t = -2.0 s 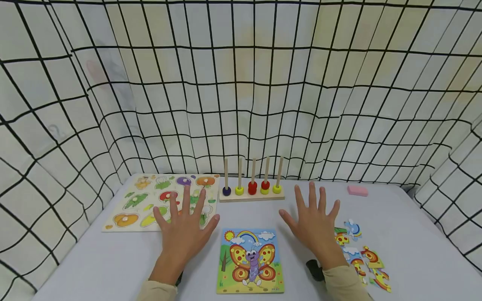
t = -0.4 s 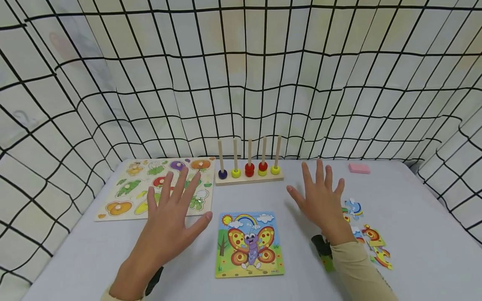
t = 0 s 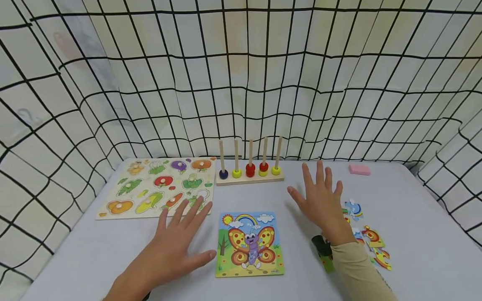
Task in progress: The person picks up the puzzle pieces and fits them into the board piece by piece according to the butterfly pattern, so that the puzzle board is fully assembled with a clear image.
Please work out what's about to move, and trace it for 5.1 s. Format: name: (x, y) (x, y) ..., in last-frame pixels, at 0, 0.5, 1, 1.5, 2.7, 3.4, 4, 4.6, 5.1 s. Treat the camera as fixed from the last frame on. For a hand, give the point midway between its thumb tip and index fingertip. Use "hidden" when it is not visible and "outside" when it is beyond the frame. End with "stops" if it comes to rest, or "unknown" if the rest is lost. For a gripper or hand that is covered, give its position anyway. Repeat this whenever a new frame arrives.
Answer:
sun puzzle piece: hidden hidden hidden (311, 208) (312, 205) (308, 205) (313, 209) (296, 216) (272, 220)
left hand: (206, 225) (213, 246) (217, 249) unknown

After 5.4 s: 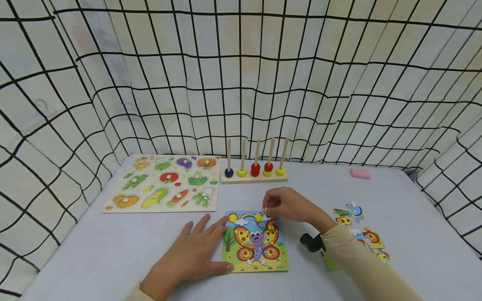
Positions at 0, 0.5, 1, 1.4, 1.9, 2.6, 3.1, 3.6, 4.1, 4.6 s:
sun puzzle piece: (260, 221) (242, 221) (238, 221) stops
right hand: (256, 211) (243, 211) (234, 214) (231, 215) (229, 216) (228, 215) (241, 211) (259, 203) (278, 200) (303, 197)

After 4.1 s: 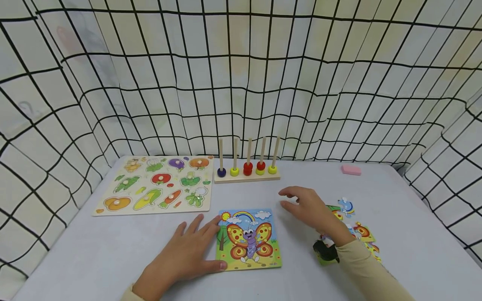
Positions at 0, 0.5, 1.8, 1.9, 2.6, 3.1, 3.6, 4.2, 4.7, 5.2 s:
blue rainbow puzzle piece: (346, 206) hidden (345, 204) (345, 204) (344, 202) (342, 199) (328, 197) (299, 201) (281, 207) (271, 211)
right hand: (270, 198) (295, 194) (338, 206) (338, 206) (336, 204) (334, 197) (324, 193) (296, 197) (278, 201) (269, 206)

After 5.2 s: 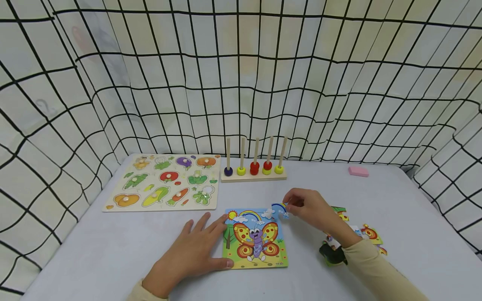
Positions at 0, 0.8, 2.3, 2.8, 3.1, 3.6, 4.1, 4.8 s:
blue rainbow puzzle piece: (278, 211) (257, 217) (248, 216) stops
right hand: (275, 205) (255, 210) (243, 216) (249, 214) (263, 211) (285, 207) (312, 205) (332, 217)

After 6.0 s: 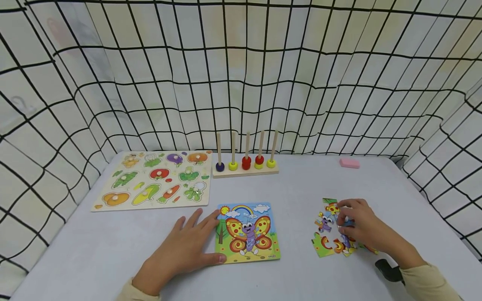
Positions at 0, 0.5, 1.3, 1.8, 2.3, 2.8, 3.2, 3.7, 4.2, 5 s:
cloud and wing tip puzzle piece: (348, 223) (349, 221) (328, 215) (305, 212) (284, 211) (271, 208) (264, 209) stops
right hand: (328, 228) (329, 226) (319, 209) (298, 205) (278, 203) (265, 202) (259, 203) (255, 205) (253, 205) (251, 208)

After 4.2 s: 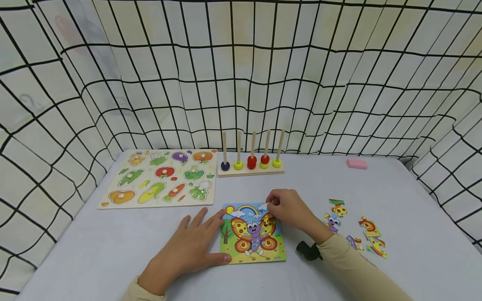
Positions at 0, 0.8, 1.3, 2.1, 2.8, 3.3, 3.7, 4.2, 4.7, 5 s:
right hand: (259, 205) (256, 208) (263, 206) (294, 196) (318, 191) (323, 199) (325, 204) (329, 207) (326, 203) (323, 200)

